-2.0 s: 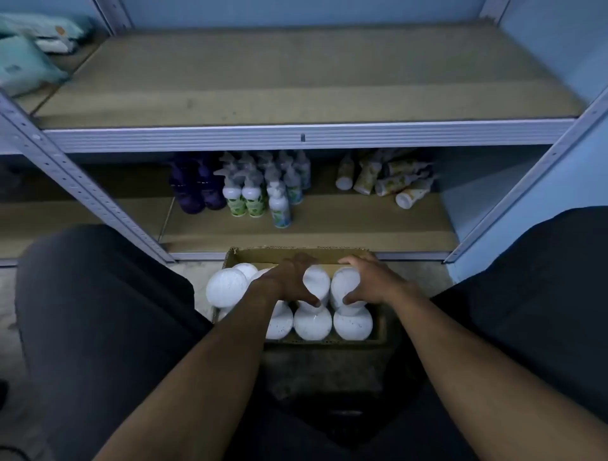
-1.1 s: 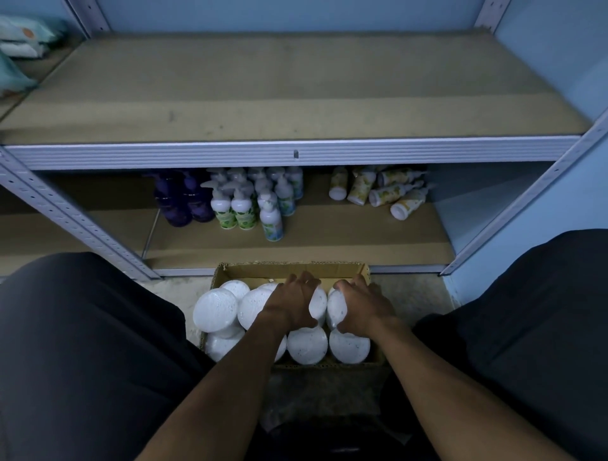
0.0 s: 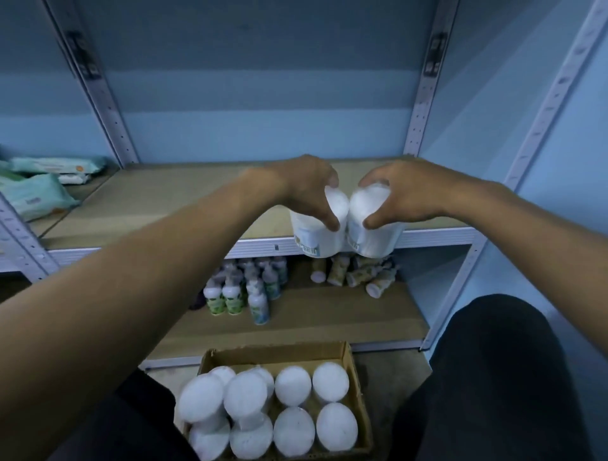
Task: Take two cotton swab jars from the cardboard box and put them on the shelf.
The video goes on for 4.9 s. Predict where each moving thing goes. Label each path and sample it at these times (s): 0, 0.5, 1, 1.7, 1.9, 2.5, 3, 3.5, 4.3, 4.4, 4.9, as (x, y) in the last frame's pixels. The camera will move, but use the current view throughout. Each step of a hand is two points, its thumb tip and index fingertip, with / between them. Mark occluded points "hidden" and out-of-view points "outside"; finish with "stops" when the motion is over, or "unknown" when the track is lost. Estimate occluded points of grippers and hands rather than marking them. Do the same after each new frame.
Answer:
white cotton swab jar: (318, 226) (330, 200) (338, 207) (338, 207) (339, 206) (354, 192) (364, 175) (370, 163) (373, 154) stops
white cotton swab jar: (372, 224) (382, 196) (384, 205) (378, 205) (378, 204) (391, 190) (397, 173) (401, 160) (402, 151) stops
left hand: (339, 226)/(335, 186) (354, 192)/(346, 163) (359, 198)/(355, 172) (349, 202)/(356, 180) (350, 200)/(357, 179) (366, 184)/(371, 166) (374, 171)/(377, 154) (384, 156)/(384, 140) (386, 147)/(385, 132) stops
right hand: (361, 226)/(357, 186) (366, 192)/(364, 163) (373, 193)/(371, 180) (387, 200)/(366, 178) (392, 195)/(369, 177) (402, 179)/(383, 163) (403, 169)/(389, 151) (404, 155)/(393, 141) (405, 145)/(394, 132) (403, 144)/(393, 132) (400, 146)/(392, 131)

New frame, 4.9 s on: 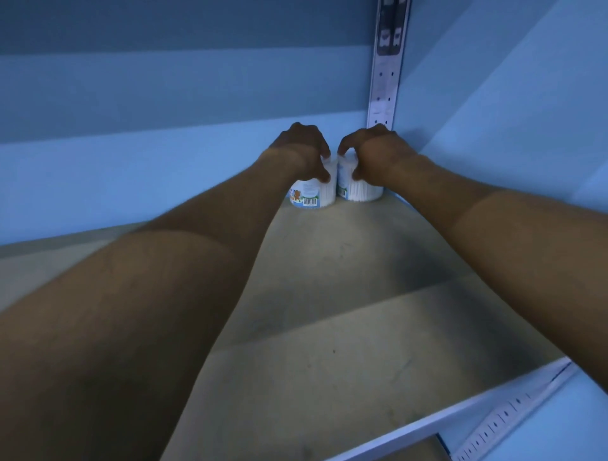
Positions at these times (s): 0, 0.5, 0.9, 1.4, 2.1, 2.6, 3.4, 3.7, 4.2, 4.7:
left hand: (330, 177)/(327, 154) (343, 177)/(335, 134) (338, 227)/(332, 170) outside/(290, 336) outside outside outside outside outside outside
right hand: (356, 174)/(340, 150) (367, 184)/(365, 139) (363, 224)/(360, 171) (335, 432)/(325, 319) outside outside outside outside outside outside

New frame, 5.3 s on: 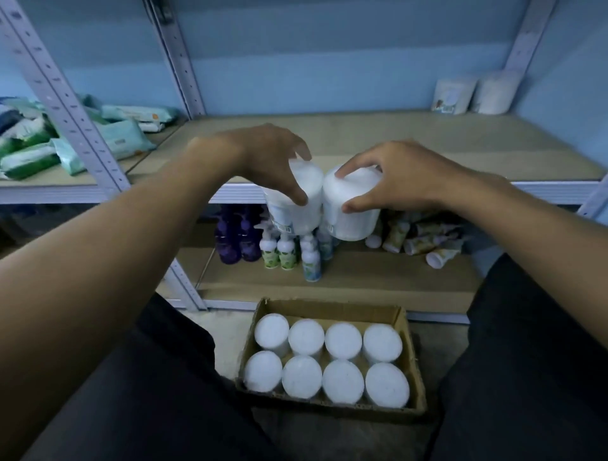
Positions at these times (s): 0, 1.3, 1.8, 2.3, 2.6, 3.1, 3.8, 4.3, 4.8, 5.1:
white cotton swab jar: (295, 200) (367, 142) (367, 144) (369, 139) (371, 128) (378, 114) (382, 103) stops
white cotton swab jar: (351, 203) (419, 148) (416, 149) (415, 141) (416, 130) (417, 115) (419, 104) (420, 101) stops
left hand: (308, 199)/(311, 159) (390, 133)/(380, 114) (378, 137)/(387, 115) (380, 129)/(388, 109) (382, 118)/(390, 99) (388, 106)/(393, 90) (391, 94)/(395, 80) (393, 93)/(398, 78) (394, 92)/(398, 77) (395, 89)/(400, 74)
right hand: (344, 206)/(337, 171) (411, 130)/(408, 114) (428, 134)/(410, 117) (426, 127)/(409, 110) (425, 118)/(412, 102) (423, 107)/(414, 92) (423, 97)/(417, 84) stops

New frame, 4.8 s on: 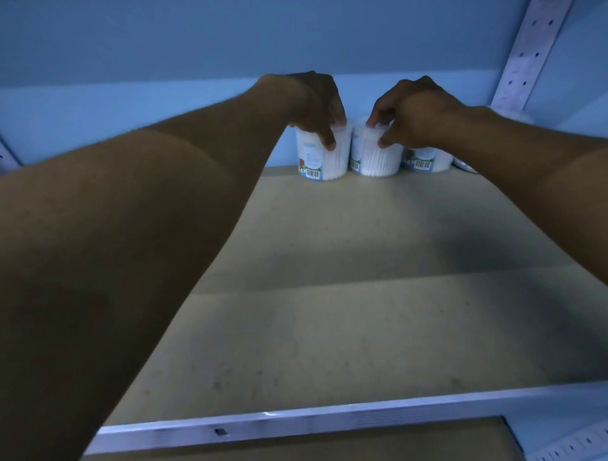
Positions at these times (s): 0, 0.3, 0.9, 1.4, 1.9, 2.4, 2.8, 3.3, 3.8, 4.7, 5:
left hand: (334, 147)/(339, 121) (335, 143)/(341, 116) (335, 149)/(336, 105) (317, 240)/(330, 132) outside/(330, 457) outside outside outside outside outside outside
right hand: (377, 148)/(369, 127) (378, 149)/(368, 128) (400, 135)/(393, 86) (448, 211)/(425, 123) outside outside outside outside outside outside outside

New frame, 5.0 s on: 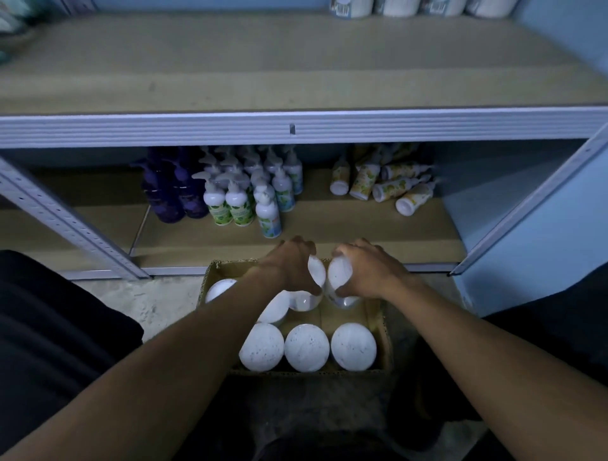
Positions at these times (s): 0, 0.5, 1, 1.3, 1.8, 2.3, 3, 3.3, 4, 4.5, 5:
white cotton swab jar: (309, 283) (291, 239) (265, 127) (250, 53) (249, 56) (250, 61) (252, 60) (252, 56) (254, 31) (265, 22) (258, 3)
white cotton swab jar: (341, 279) (345, 238) (353, 136) (349, 57) (337, 50) (332, 58) (329, 61) (328, 57) (316, 32) (316, 20) (309, 0)
left hand: (320, 291)/(312, 254) (317, 248)/(307, 205) (311, 119)/(294, 57) (300, 23)/outside (290, 24)/(253, 0) (285, 25)/(259, 6) (262, 51)/(272, 12) (262, 47)/(272, 10) (265, 22)/outside (274, 14)/outside outside
right hand: (336, 294)/(334, 253) (335, 251)/(330, 196) (336, 115)/(338, 67) (319, 22)/outside (303, 9)/outside (291, 16)/(305, 5) (329, 57)/(308, 5) (328, 52)/(307, 1) (315, 26)/outside (317, 11)/outside outside

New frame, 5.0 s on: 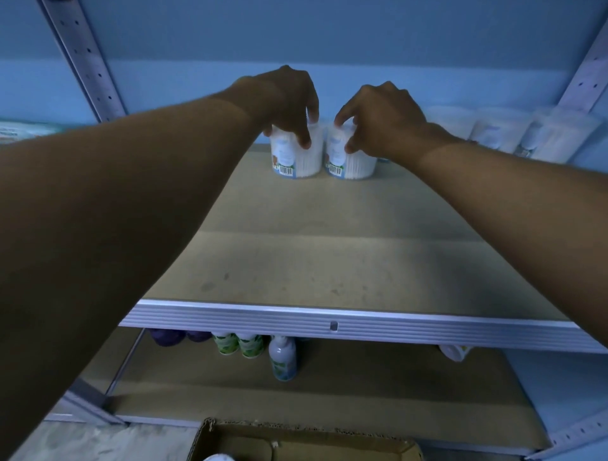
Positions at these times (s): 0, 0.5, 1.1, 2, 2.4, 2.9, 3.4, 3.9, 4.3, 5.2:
white cotton swab jar: (296, 152) (297, 143) (298, 139) (297, 132) stops
white cotton swab jar: (350, 152) (346, 143) (344, 138) stops
left hand: (308, 148)/(311, 126) (309, 137)/(312, 116) (310, 135)/(313, 110) (336, 214)/(338, 160) (373, 385)/(365, 324) outside outside outside outside outside
right hand: (348, 147)/(340, 120) (343, 139)/(336, 112) (342, 132)/(334, 106) (363, 208)/(354, 158) (408, 364)/(397, 299) outside outside outside outside outside

